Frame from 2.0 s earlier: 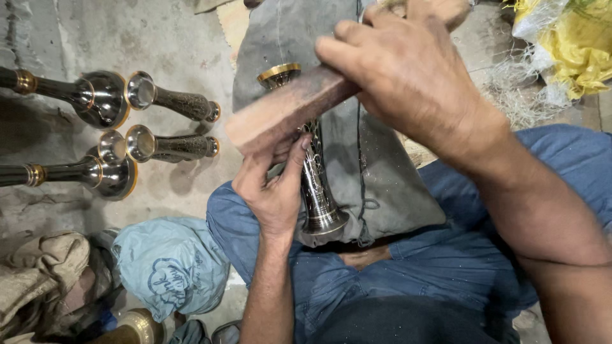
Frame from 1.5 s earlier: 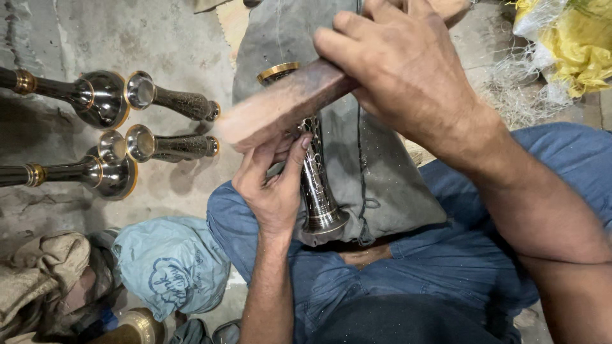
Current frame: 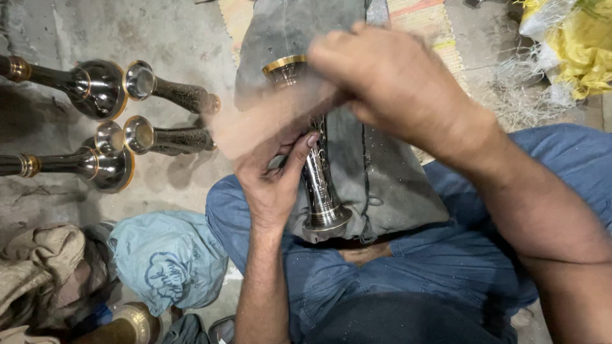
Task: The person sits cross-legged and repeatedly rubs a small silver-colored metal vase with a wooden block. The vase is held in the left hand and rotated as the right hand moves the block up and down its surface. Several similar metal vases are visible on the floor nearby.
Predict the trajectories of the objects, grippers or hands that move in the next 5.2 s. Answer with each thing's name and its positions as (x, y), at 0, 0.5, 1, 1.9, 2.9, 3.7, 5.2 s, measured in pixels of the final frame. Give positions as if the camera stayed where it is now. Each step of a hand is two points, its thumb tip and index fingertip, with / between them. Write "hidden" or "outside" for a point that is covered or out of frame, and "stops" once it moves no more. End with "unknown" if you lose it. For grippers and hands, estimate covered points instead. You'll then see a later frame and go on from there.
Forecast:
long wooden block: (320, 93) (328, 90) (321, 86) (316, 84) (354, 63) (345, 57) (364, 67)
left hand: (310, 139)/(299, 124) (309, 141)/(289, 116) (309, 143)/(301, 125) (309, 147)/(301, 127) (305, 136)/(290, 128) (305, 134)/(284, 115) (306, 132)/(289, 118)
right hand: (338, 87)/(329, 68) (332, 88)/(326, 64) (327, 80)/(331, 58) (332, 91)/(330, 55) (371, 52)/(365, 46) (342, 73)/(359, 43) (362, 58)/(361, 45)

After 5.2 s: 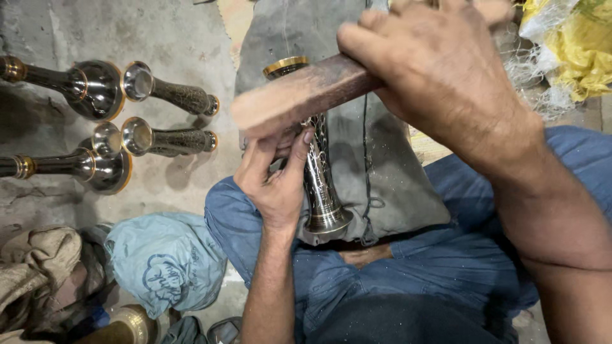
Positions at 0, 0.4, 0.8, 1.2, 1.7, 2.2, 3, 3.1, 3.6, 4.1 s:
long wooden block: (365, 69) (358, 34) (351, 67) (363, 66) (367, 60) (373, 48) (362, 59) (352, 43) (365, 61) (370, 53)
left hand: (306, 134)/(289, 120) (307, 134)/(284, 111) (307, 134)/(286, 113) (309, 135)/(290, 113) (303, 133)/(288, 126) (303, 128)/(287, 114) (304, 125)/(288, 110) (305, 127)/(285, 104) stops
right hand: (363, 60)/(363, 47) (363, 68)/(357, 28) (367, 72)/(365, 46) (371, 62)/(358, 41) (368, 54)/(367, 37) (380, 26)/(380, 27) (357, 48)/(374, 34) (353, 73)/(355, 26) (362, 56)/(372, 40) (359, 49)/(363, 29)

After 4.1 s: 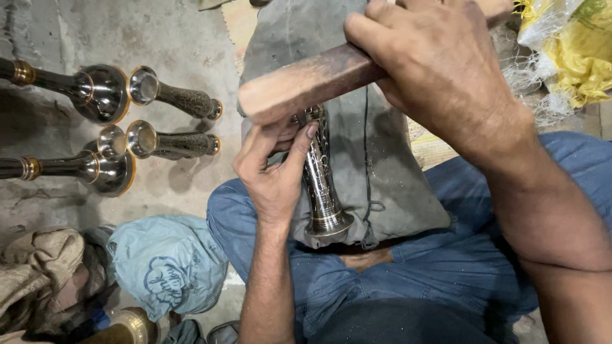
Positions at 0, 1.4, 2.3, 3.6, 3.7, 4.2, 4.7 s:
long wooden block: (371, 59) (363, 28) (376, 58) (361, 64) (357, 63) (363, 79) (372, 97)
small metal chisel: hidden (288, 108) hidden hidden hidden (312, 154) (318, 157)
left hand: (311, 129)/(293, 108) (302, 120)/(280, 98) (304, 120)/(288, 104) (311, 122)/(294, 105) (307, 127)/(293, 113) (321, 166)/(307, 147) (328, 168)/(312, 155)
right hand: (360, 55)/(365, 36) (368, 51)/(369, 13) (372, 54)/(378, 37) (368, 60)/(365, 42) (368, 69)/(361, 44) (359, 81)/(352, 60) (379, 107)/(368, 74)

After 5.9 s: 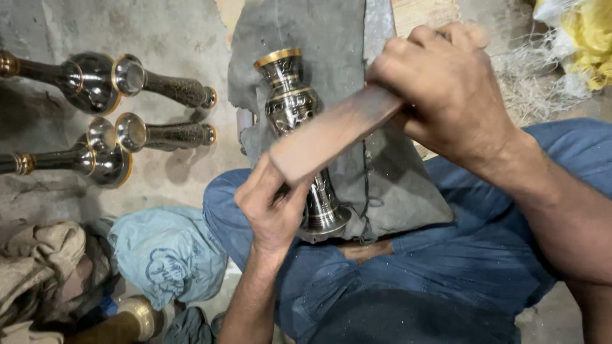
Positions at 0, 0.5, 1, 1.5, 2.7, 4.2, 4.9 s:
long wooden block: (375, 103) (379, 88) (373, 88) (385, 92) (441, 55) (419, 73) (418, 96)
small metal chisel: hidden (311, 148) hidden hidden (333, 143) (313, 130) (314, 130)
left hand: (312, 164)/(295, 142) (316, 162)/(300, 139) (320, 163)/(306, 138) (323, 162)/(314, 144) (333, 163)/(326, 128) (319, 150)/(304, 119) (317, 149)/(309, 127)
right hand: (383, 102)/(384, 80) (375, 94)/(377, 70) (382, 102)/(380, 69) (382, 81)/(388, 71) (400, 90)/(414, 82) (412, 87)/(419, 72) (418, 91)/(425, 76)

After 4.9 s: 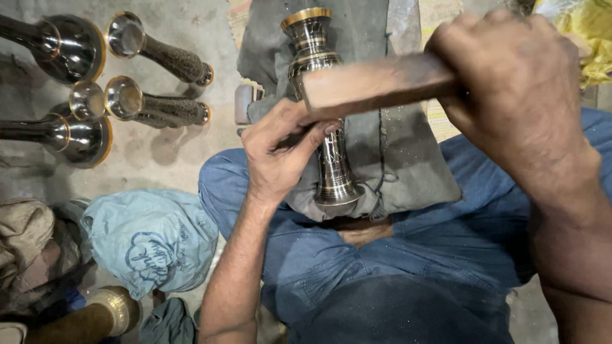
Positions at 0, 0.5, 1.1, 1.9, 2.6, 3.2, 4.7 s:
long wooden block: (435, 75) (439, 65) (439, 75) (426, 74) (340, 62) (323, 61) (415, 78)
small metal chisel: (328, 105) (329, 105) hidden hidden (255, 113) (317, 119) hidden
left hand: (328, 126)/(323, 101) (328, 127)/(320, 95) (332, 126)/(327, 99) (327, 130)/(322, 100) (272, 121)/(252, 103) (327, 132)/(312, 108) (333, 132)/(325, 108)
right hand: (434, 71)/(446, 54) (429, 76)/(446, 58) (444, 69)/(454, 57) (430, 92)/(443, 57) (312, 99)/outside (308, 94)/(310, 5) (418, 81)/(435, 56)

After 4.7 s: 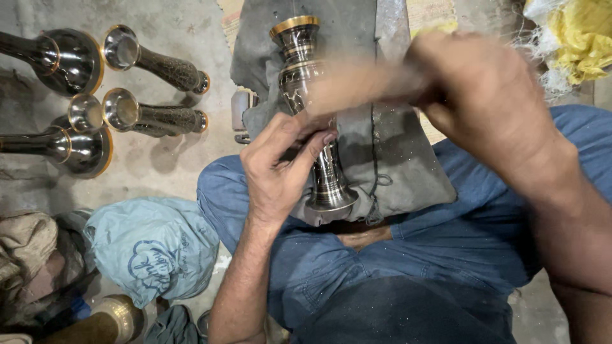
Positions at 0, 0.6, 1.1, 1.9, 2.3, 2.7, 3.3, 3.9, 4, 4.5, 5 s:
long wooden block: (406, 81) (434, 74) (424, 91) (379, 78) (327, 48) (370, 38) (385, 29) (373, 75) (369, 76) (327, 65) (350, 38)
small metal chisel: hidden (328, 117) (305, 119) (270, 122) (287, 135) (323, 118) (324, 117) (284, 127) (278, 129) (248, 137) (313, 119)
left hand: (327, 137)/(318, 114) (329, 140)/(321, 109) (328, 139)/(322, 112) (277, 123)/(264, 102) (300, 141)/(280, 117) (329, 135)/(318, 108) (328, 138)/(316, 110) (324, 141)/(319, 126) (323, 141)/(317, 125) (259, 137)/(238, 120) (321, 132)/(307, 106)
right hand: (410, 84)/(425, 59) (422, 91)/(432, 70) (425, 91)/(443, 72) (367, 97)/(379, 48) (303, 106)/(302, 14) (366, 59)/(366, 14) (379, 77)/(370, 43) (362, 89)/(366, 55) (368, 87)/(374, 58) (305, 110)/(311, 12) (336, 85)/(341, 7)

